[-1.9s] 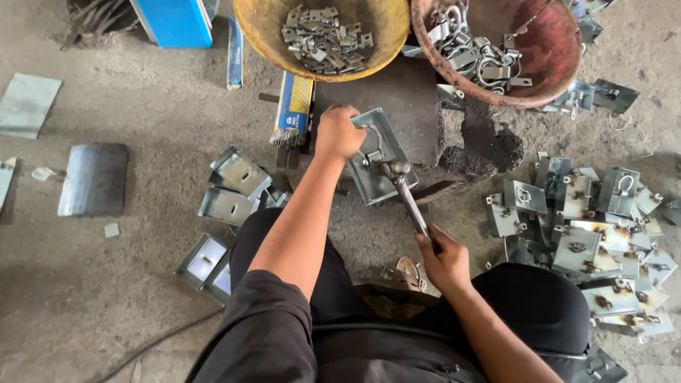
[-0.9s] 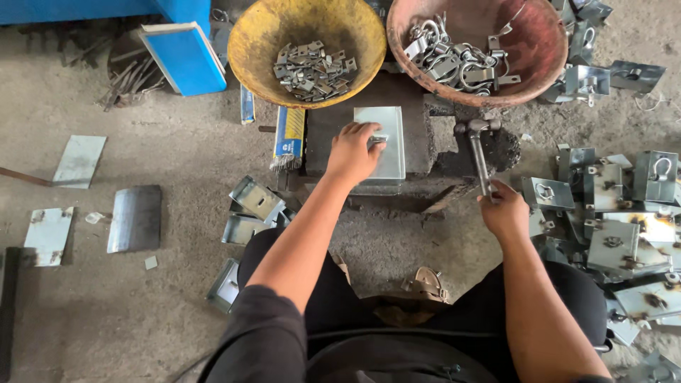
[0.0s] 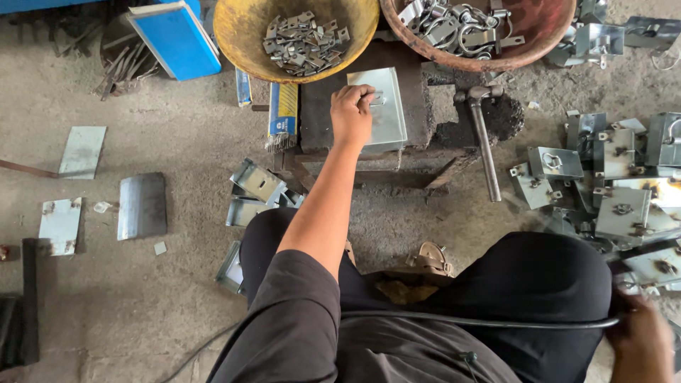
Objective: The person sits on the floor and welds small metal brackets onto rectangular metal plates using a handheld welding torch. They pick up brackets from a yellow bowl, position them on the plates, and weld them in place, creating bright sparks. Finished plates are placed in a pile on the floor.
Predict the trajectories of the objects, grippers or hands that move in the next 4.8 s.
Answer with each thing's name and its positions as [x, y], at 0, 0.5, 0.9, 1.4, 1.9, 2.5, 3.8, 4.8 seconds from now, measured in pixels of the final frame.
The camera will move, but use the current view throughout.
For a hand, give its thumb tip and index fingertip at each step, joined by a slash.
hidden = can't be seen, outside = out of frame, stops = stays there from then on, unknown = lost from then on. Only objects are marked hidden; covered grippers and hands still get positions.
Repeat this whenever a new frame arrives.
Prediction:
welding electrode holder: [636, 266] [614, 214] [517, 198] [499, 195] [494, 195] [492, 193] [496, 191] [511, 184]
right hand: [625, 281]/[611, 278] [627, 207]/[616, 195] [491, 198]/[521, 175] [467, 195]/[501, 180] [464, 194]/[495, 176] [461, 194]/[492, 177] [467, 190]/[495, 178] [489, 181]/[513, 167]

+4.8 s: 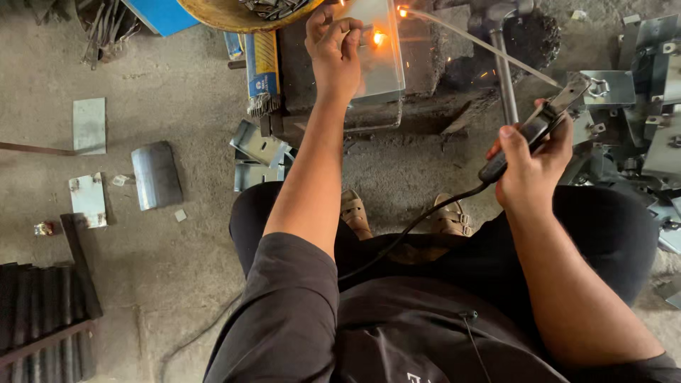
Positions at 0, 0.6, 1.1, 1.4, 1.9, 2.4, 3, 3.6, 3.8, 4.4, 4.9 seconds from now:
rectangular metal tray plate with ring: [372, 48] [352, 50] [368, 37] [363, 52] [362, 70] [364, 70] [364, 68] [365, 66] [364, 67] [363, 70] [358, 59]
welding electrode holder: [535, 128] [542, 135] [576, 136] [570, 135] [556, 130] [514, 123] [519, 118] [520, 119] [521, 120] [523, 115] [453, 169]
left hand: [356, 32]/[359, 27] [399, 93]/[328, 73] [318, 100]/[378, 82] [327, 111]/[392, 101] [326, 116]/[309, 42] [324, 124]/[311, 52] [327, 121]/[311, 47] [326, 119]/[310, 45] [325, 119]/[310, 45] [328, 121]/[308, 40] [424, 197]/[423, 158]
right hand: [507, 127]/[538, 105] [567, 117]/[542, 113] [613, 115]/[576, 111] [600, 112]/[574, 103] [533, 134]/[569, 97] [487, 133]/[511, 107] [493, 131]/[516, 102] [493, 133]/[515, 103] [495, 133]/[518, 102] [495, 129]/[519, 99] [433, 192]/[467, 144]

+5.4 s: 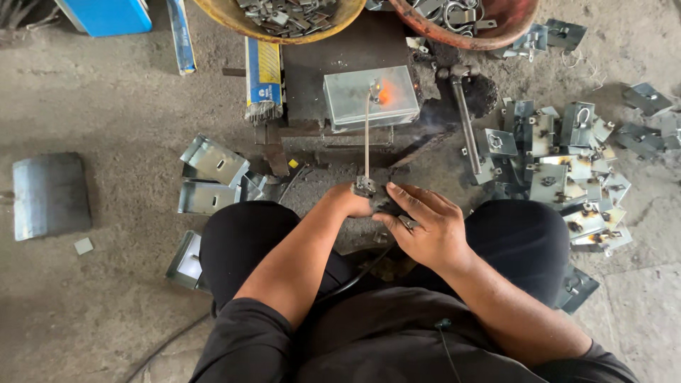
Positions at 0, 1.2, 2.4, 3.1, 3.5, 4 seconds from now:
welding electrode holder: [387, 202] [378, 195] [463, 163] [510, 158] [501, 159] [498, 160]
left hand: [385, 207]/[383, 202] [393, 211]/[397, 203] [393, 218]/[392, 181] [292, 25]/[289, 18] [300, 46]/[313, 35] [299, 21]/[301, 20]
right hand: [376, 218]/[389, 185] [371, 211]/[377, 179] [442, 168]/[467, 150] [532, 147]/[509, 137] [521, 151]/[500, 141] [518, 150]/[497, 142]

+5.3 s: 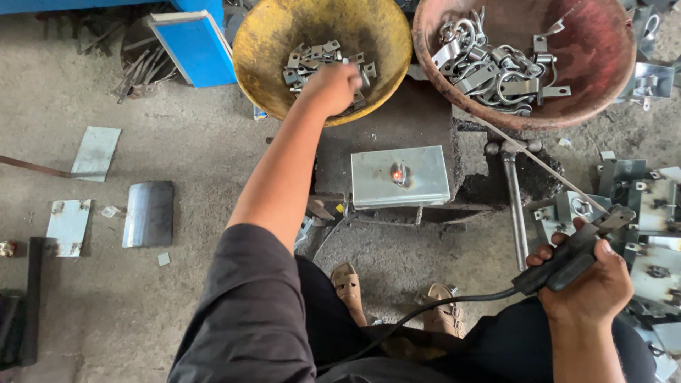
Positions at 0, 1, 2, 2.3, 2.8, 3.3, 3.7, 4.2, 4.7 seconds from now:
welding electrode holder: [572, 255] [522, 290] [427, 286] [429, 287] [492, 306] [485, 298] [481, 295] [483, 290] [482, 290]
left hand: [358, 82]/[355, 79] [370, 193]/[370, 194] [369, 193]/[373, 198] [368, 192]/[373, 196] [371, 188]/[373, 198] [375, 188]/[376, 199] [375, 188]/[376, 195] [377, 179]/[372, 180] [379, 183]/[376, 178]
right hand: [605, 248]/[576, 226] [495, 297]/[548, 260] [411, 296]/[435, 268] [412, 297]/[438, 269] [462, 311]/[508, 272] [456, 301]/[493, 269] [452, 301]/[490, 266] [456, 296]/[491, 262] [453, 296]/[487, 260]

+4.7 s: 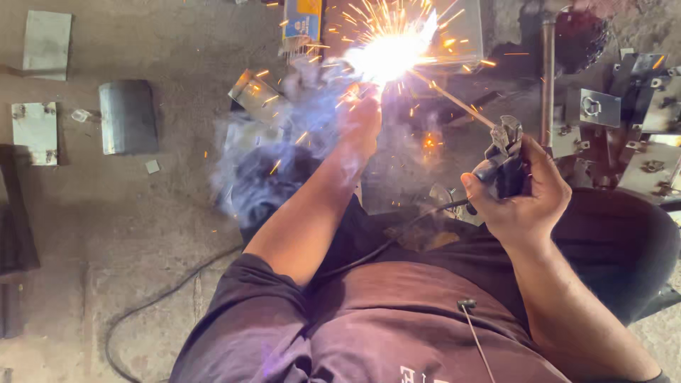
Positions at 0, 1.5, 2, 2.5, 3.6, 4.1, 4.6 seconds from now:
rectangular metal tray plate with ring: [430, 34] [430, 34] [430, 34] [430, 34] [430, 34] [430, 34] [430, 54]
welding electrode holder: [500, 164] [417, 214] [377, 197] [368, 193] [372, 189] [469, 166] [654, 141]
left hand: [378, 88]/[375, 85] [432, 149]/[423, 144] [420, 176]/[419, 172] [423, 175]/[422, 170] [432, 178]/[423, 165] [440, 185]/[428, 164] [490, 97]/[505, 45]
right hand: [470, 174]/[507, 133] [401, 231]/[427, 197] [371, 217]/[387, 185] [365, 210]/[372, 178] [368, 205]/[376, 174] [452, 174]/[487, 147] outside/[668, 115]

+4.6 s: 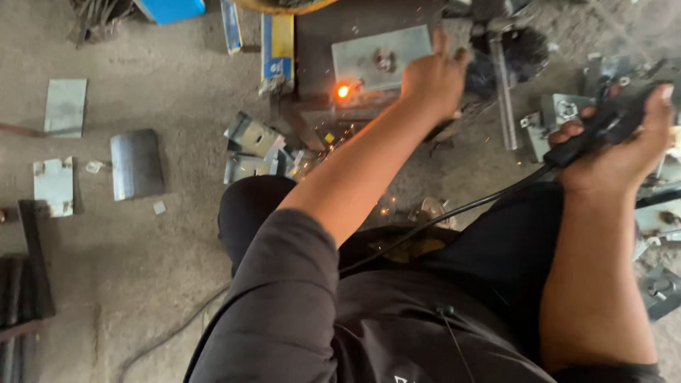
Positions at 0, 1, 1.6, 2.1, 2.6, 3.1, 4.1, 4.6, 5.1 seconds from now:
rectangular metal tray plate with ring: [383, 64] [393, 29] [369, 44] [374, 59] [377, 52] stops
welding electrode holder: [604, 126] [609, 132] [586, 132] [549, 131] [520, 112] [516, 110] [450, 143] stops
small metal bracket with hole: [343, 101] [459, 55] outside [403, 18] [406, 11] stops
small metal bracket with hole: hidden hidden hidden hidden [346, 132] [370, 123] [352, 86] [354, 83] hidden
left hand: [450, 98]/[458, 50] outside [375, 112]/[311, 61] [336, 103]/[329, 25] [358, 136]/[343, 139] [374, 132]/[372, 123] [350, 94]/[354, 105] [351, 93]/[354, 103] [350, 94]/[346, 95]
right hand: [661, 109]/[613, 100] [651, 115]/[614, 109] [621, 106]/[593, 105] [550, 110]/[555, 102] [482, 125]/[537, 87] [482, 127]/[529, 88] [415, 169]/[456, 112] stops

